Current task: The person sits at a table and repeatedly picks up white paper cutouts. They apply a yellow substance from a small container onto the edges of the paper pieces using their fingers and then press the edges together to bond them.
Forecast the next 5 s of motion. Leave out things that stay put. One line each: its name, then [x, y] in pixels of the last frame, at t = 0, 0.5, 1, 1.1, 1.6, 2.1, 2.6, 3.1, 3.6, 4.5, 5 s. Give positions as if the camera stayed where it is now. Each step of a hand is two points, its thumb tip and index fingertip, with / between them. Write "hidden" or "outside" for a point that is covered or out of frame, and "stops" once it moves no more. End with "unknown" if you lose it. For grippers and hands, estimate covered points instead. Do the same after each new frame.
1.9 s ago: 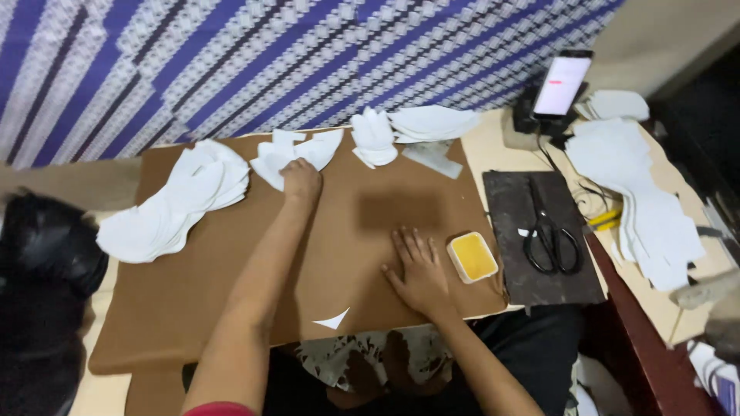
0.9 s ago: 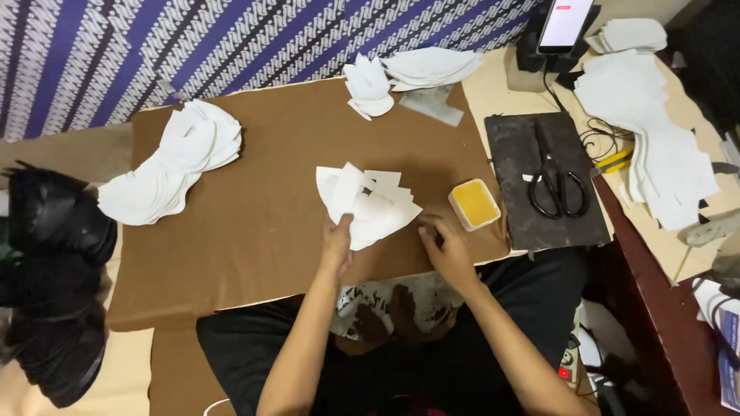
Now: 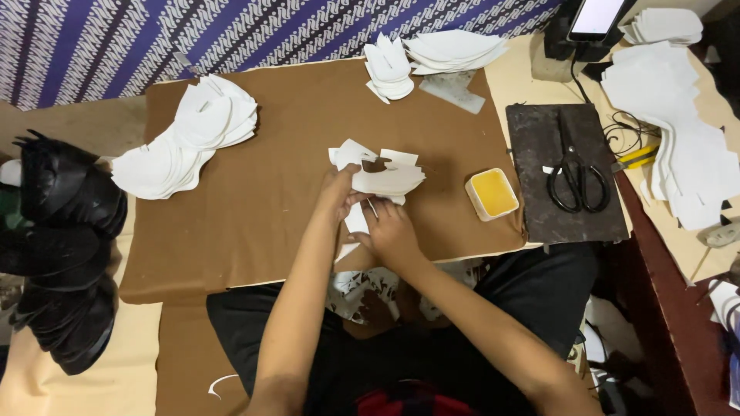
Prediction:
stack of white U-shaped cutouts: [377, 176] [367, 170] [404, 152] [407, 180] [398, 216] [394, 215] [392, 217] [396, 216] [359, 174] stops
stack of white oval cutouts: [360, 216] [372, 208] [430, 210] [433, 218] [438, 211] [438, 211] [438, 211] [438, 211] [438, 211] [438, 208] [308, 197]
left hand: [359, 163]/[352, 168] [345, 156]/[347, 167] [370, 145]/[375, 136] [376, 174]/[374, 171] [368, 206]/[336, 184] [365, 192]/[353, 197] [372, 204]/[343, 186] [373, 206]/[347, 193] [335, 171]/[300, 159] [422, 222]/[430, 194] [314, 229]/[294, 193]
right hand: [348, 234]/[362, 201] [367, 221]/[361, 209] [423, 252]/[422, 204] [432, 249]/[434, 214] [479, 215]/[492, 195] [490, 223]/[498, 218] [496, 225]/[505, 220] stops

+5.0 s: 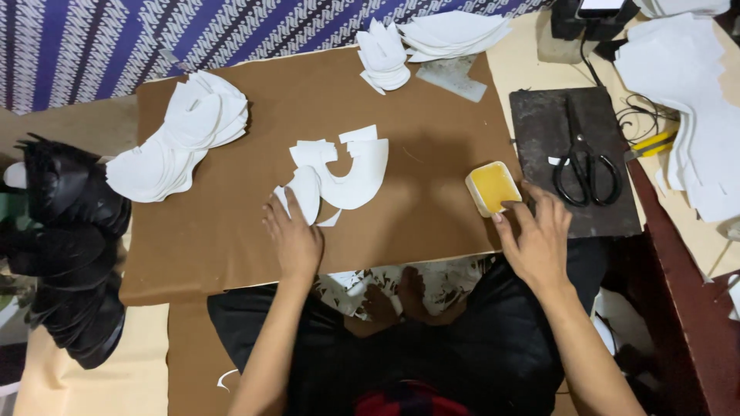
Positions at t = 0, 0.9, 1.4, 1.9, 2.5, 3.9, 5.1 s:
white U-shaped cutout: hidden [377, 153] [422, 218] [416, 221] [417, 223] [419, 228] [430, 226]
left hand: [309, 227]/[286, 190] [392, 186]/[392, 186] [407, 234]/[397, 210] [414, 232]/[394, 206] [405, 235]/[391, 209] [406, 245]/[386, 206] [404, 239]/[390, 225]
right hand: [496, 216]/[506, 209] [499, 218]/[506, 210] [496, 219]/[507, 217] [421, 228]/[418, 207] [416, 226]/[415, 201] [427, 239]/[413, 235] [486, 216]/[490, 197]

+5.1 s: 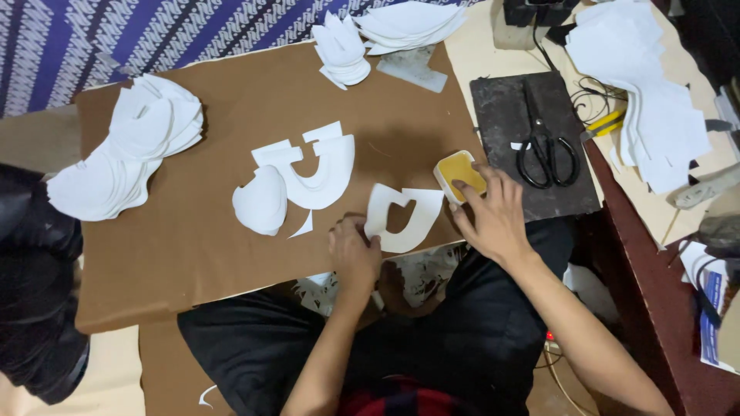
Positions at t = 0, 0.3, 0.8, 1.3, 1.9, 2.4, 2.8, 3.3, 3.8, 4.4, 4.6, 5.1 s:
white U-shaped cutout: [401, 221] [393, 211] [384, 191] [383, 191] [383, 193] [381, 192] [381, 194] stops
small tub of yellow glue: [460, 177] [460, 177] [460, 177] [460, 177] [455, 153] stops
left hand: [376, 236]/[361, 223] [360, 215]/[356, 189] [353, 179]/[361, 159] [368, 215]/[354, 201] [368, 215]/[350, 196] [366, 214]/[351, 196] [366, 215]/[351, 196] [370, 219]/[355, 196] [387, 230]/[354, 195] [394, 237]/[354, 196] [398, 234]/[353, 195] [406, 233]/[353, 194]
right hand: [454, 207]/[456, 187] [452, 198]/[457, 179] [463, 221]/[466, 200] [454, 233]/[471, 227] [439, 188]/[495, 145] [383, 218]/[377, 208] [385, 207]/[366, 196] [403, 210]/[380, 211] [435, 222]/[419, 211] [426, 237]/[417, 222] [425, 233]/[414, 219] [420, 241]/[409, 230]

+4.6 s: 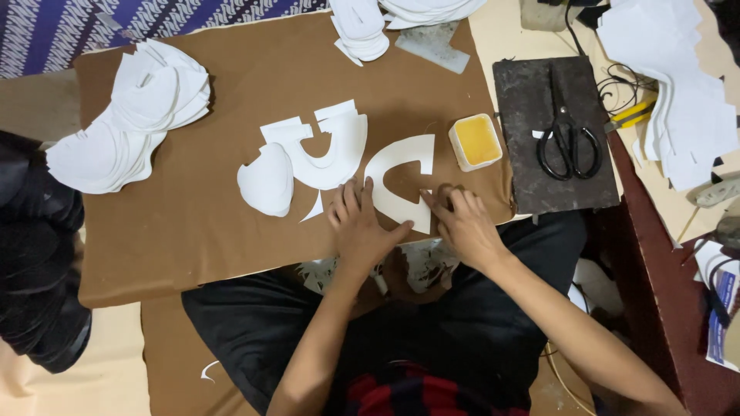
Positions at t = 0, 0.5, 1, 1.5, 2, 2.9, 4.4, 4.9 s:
right hand: [440, 222]/[429, 207] [434, 230]/[423, 218] [418, 221]/[393, 199] [447, 211]/[438, 206] [459, 165]/[474, 151] [451, 212]/[461, 207] [426, 218]/[411, 205] [423, 231]/[416, 212]

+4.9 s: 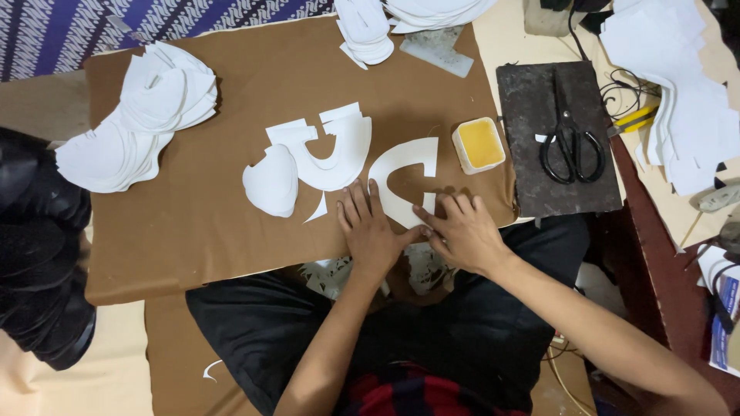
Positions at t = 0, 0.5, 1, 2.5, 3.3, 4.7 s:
white U-shaped cutout: [401, 185] [402, 186] [403, 187] [422, 83] stops
left hand: [422, 227]/[371, 181] [380, 198]/[372, 183] [373, 194]/[366, 188] [362, 135]/[354, 123] [349, 175]/[343, 169] [321, 185]/[317, 158]
right hand: [425, 231]/[418, 213] [459, 217]/[467, 210] [467, 212]/[474, 204] [471, 200]/[485, 183] [476, 179]/[483, 174] [483, 180]/[493, 171]

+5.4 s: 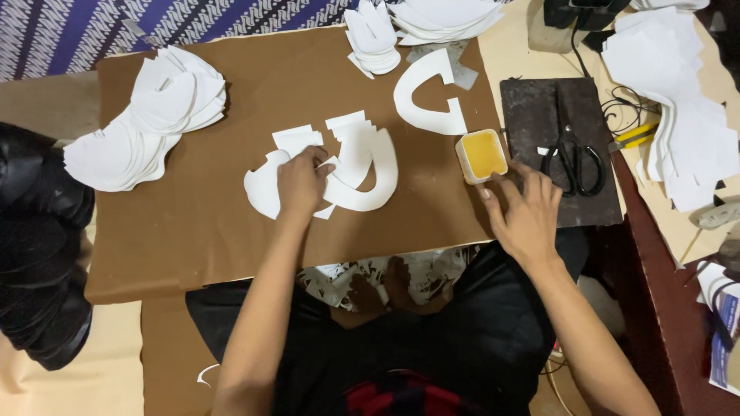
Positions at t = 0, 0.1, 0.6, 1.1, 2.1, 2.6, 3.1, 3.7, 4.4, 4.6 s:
white U-shaped cutout: [363, 183] [360, 183] [362, 181] [351, 176] [389, 263] [396, 264] [410, 244] [406, 237] [397, 213] [395, 219]
left hand: [333, 167]/[325, 160] [330, 165]/[329, 161] [371, 206]/[365, 193] [315, 178]/[308, 163] [365, 242]/[367, 232] [382, 243]/[386, 233] [395, 228]/[399, 221] [388, 221]/[393, 213] [397, 212]/[402, 212] [383, 212]/[389, 206]
right hand: [484, 192]/[495, 180] [483, 193]/[494, 181] [485, 194]/[498, 187] [485, 194]/[501, 192] [421, 267]/[398, 239] [419, 267]/[393, 232] [420, 246]/[399, 213] [435, 239]/[401, 224] [408, 227]/[408, 197] [415, 231]/[405, 202]

